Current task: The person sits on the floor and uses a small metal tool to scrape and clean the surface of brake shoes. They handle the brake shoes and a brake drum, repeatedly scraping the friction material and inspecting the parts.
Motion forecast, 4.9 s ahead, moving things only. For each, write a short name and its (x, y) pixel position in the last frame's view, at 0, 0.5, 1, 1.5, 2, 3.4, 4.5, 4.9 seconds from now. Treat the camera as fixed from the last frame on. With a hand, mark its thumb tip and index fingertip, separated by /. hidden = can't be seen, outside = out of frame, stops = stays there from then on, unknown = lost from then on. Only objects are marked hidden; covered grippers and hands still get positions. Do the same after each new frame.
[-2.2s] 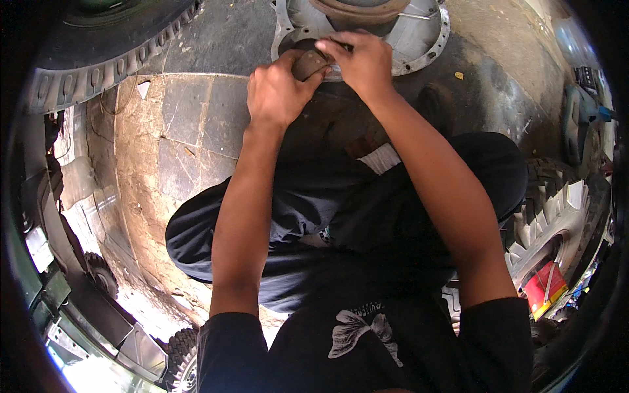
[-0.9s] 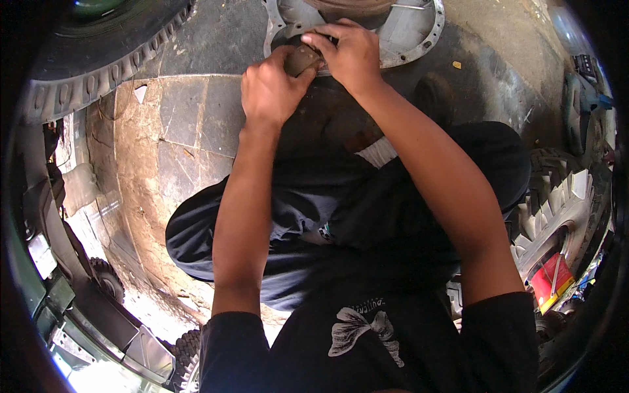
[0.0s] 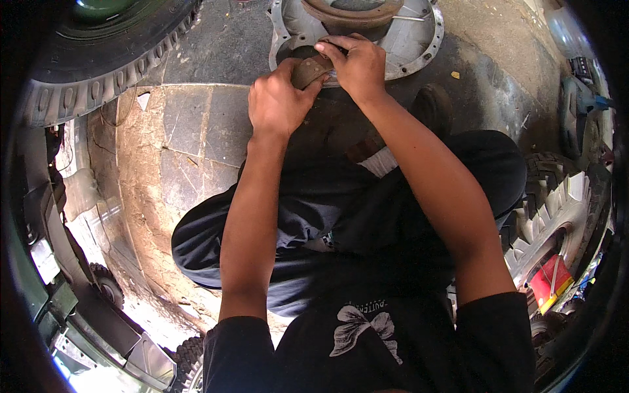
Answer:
curved brake shoe with riveted lining: (309, 72) (306, 73) (306, 71) (307, 72) (305, 70) (278, 89) (268, 121) (267, 118)
small folded piece of reddish sandpaper: (327, 54) (329, 61) (327, 54) (331, 58) (324, 50) (298, 27) (318, 97) (324, 99)
left hand: (319, 80)/(296, 65) (319, 80)/(295, 66) (316, 80)/(295, 64) (316, 80)/(295, 65) (317, 79)/(294, 64) (293, 102)/(276, 88) (306, 117)/(292, 103) (305, 118)/(291, 103)
right hand: (316, 49)/(324, 41) (315, 53)/(325, 46) (313, 48)/(323, 41) (315, 50)/(327, 44) (312, 41)/(323, 34) (310, 11)/(288, 8) (323, 110)/(325, 89) (336, 103)/(336, 71)

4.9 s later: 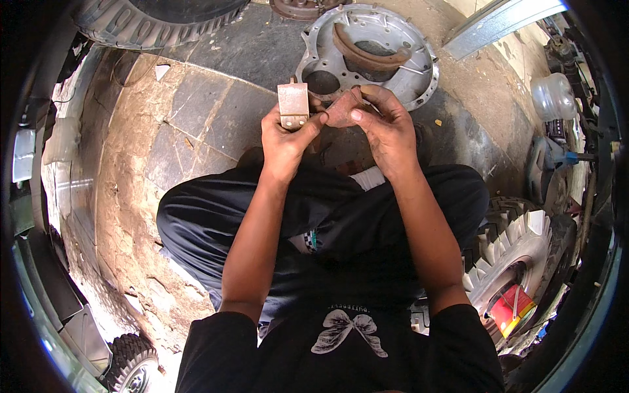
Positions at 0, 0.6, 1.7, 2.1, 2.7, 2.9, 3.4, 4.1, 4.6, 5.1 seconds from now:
curved brake shoe with riveted lining: (293, 111) (293, 109) (288, 108) (295, 111) (293, 113) (290, 114) (289, 114) (304, 112) stops
small folded piece of reddish sandpaper: (343, 109) (338, 115) (337, 115) (342, 117) (337, 116) (335, 119) (331, 124) stops
left hand: (324, 119)/(316, 105) (325, 116)/(315, 101) (323, 113)/(310, 98) (332, 118)/(318, 99) (325, 122)/(313, 103) (321, 121)/(311, 102) (324, 119)/(313, 106) (325, 121)/(325, 114) (322, 121)/(324, 114) (324, 121)/(328, 118)
right hand: (353, 113)/(357, 91) (347, 115)/(349, 97) (346, 115)/(342, 106) (348, 113)/(338, 108) (339, 118)/(330, 114) (335, 117)/(330, 110) (333, 119)/(329, 103) (340, 124)/(336, 115) (337, 136)/(338, 119) (335, 136)/(338, 117)

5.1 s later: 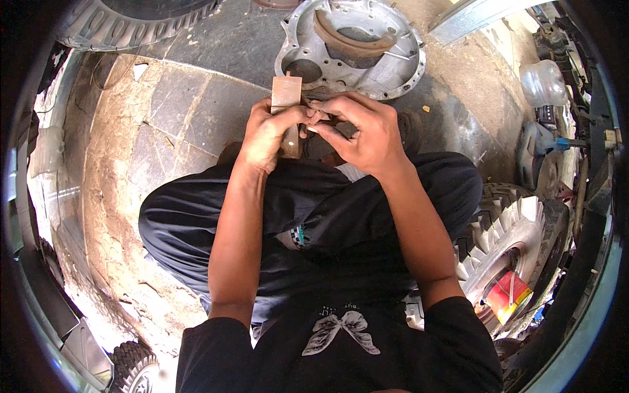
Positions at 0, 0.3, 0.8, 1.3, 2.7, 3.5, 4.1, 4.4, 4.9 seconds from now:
curved brake shoe with riveted lining: (286, 104) (284, 105) (288, 107) (288, 106) (312, 72) (311, 81) stops
small folded piece of reddish sandpaper: (314, 116) (325, 104) (326, 110) (319, 112) (367, 70) (358, 77) (358, 74) (347, 73) (330, 75)
left hand: (306, 110)/(310, 107) (312, 111)/(310, 101) (320, 112)/(313, 103) (319, 113)/(313, 105) (312, 86)/(307, 67) (309, 96)/(301, 72) (314, 91)/(305, 68) stops
right hand: (318, 126)/(320, 106) (326, 109)/(321, 97) (328, 109)/(323, 98) (323, 117)/(318, 100) (378, 68)/(369, 64) (368, 75)/(360, 68) (360, 73)/(358, 65) (344, 77)/(344, 71) (331, 78)/(331, 69)

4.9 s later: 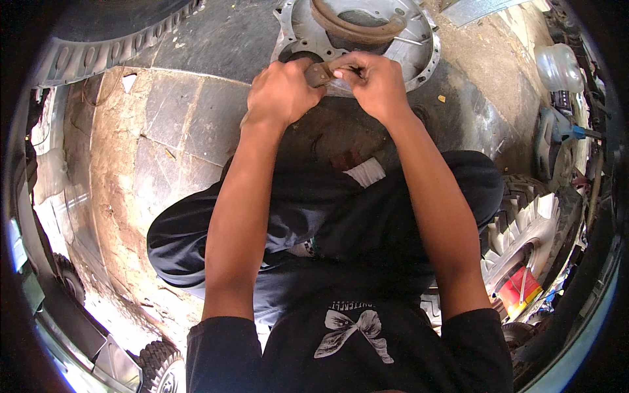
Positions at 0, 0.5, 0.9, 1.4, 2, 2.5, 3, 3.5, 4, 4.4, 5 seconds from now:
curved brake shoe with riveted lining: (317, 75) (317, 75) (316, 75) (319, 73) (313, 77) (312, 72) (301, 77) stops
left hand: (320, 90)/(307, 65) (318, 90)/(307, 66) (318, 88)/(306, 66) (319, 88)/(305, 61) (317, 90)/(303, 65) (313, 86)/(301, 61) (308, 91)/(291, 72) (305, 90)/(285, 73) (310, 89)/(285, 81) (307, 93)/(286, 73) (308, 93)/(286, 73)

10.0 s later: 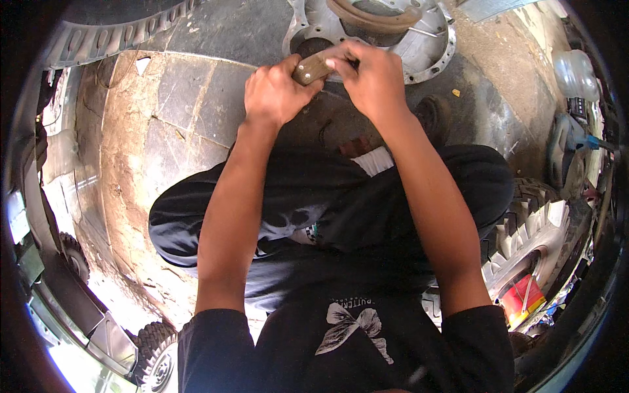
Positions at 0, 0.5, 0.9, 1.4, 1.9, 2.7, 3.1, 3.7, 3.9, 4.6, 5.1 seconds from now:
small folded piece of reddish sandpaper: (331, 56) (333, 59) (328, 49) (327, 68) (321, 50) (325, 70) (323, 61) (320, 60) (322, 71) (355, 25) (337, 54)
right hand: (331, 61)/(333, 54) (330, 62)/(331, 54) (327, 59)/(330, 50) (324, 70)/(325, 62) (321, 60)/(323, 54) (324, 70)/(323, 63) (323, 66)/(321, 59) (319, 64)/(318, 58) (324, 69)/(324, 62) (361, 19)/(360, 14) (333, 57)/(340, 51)

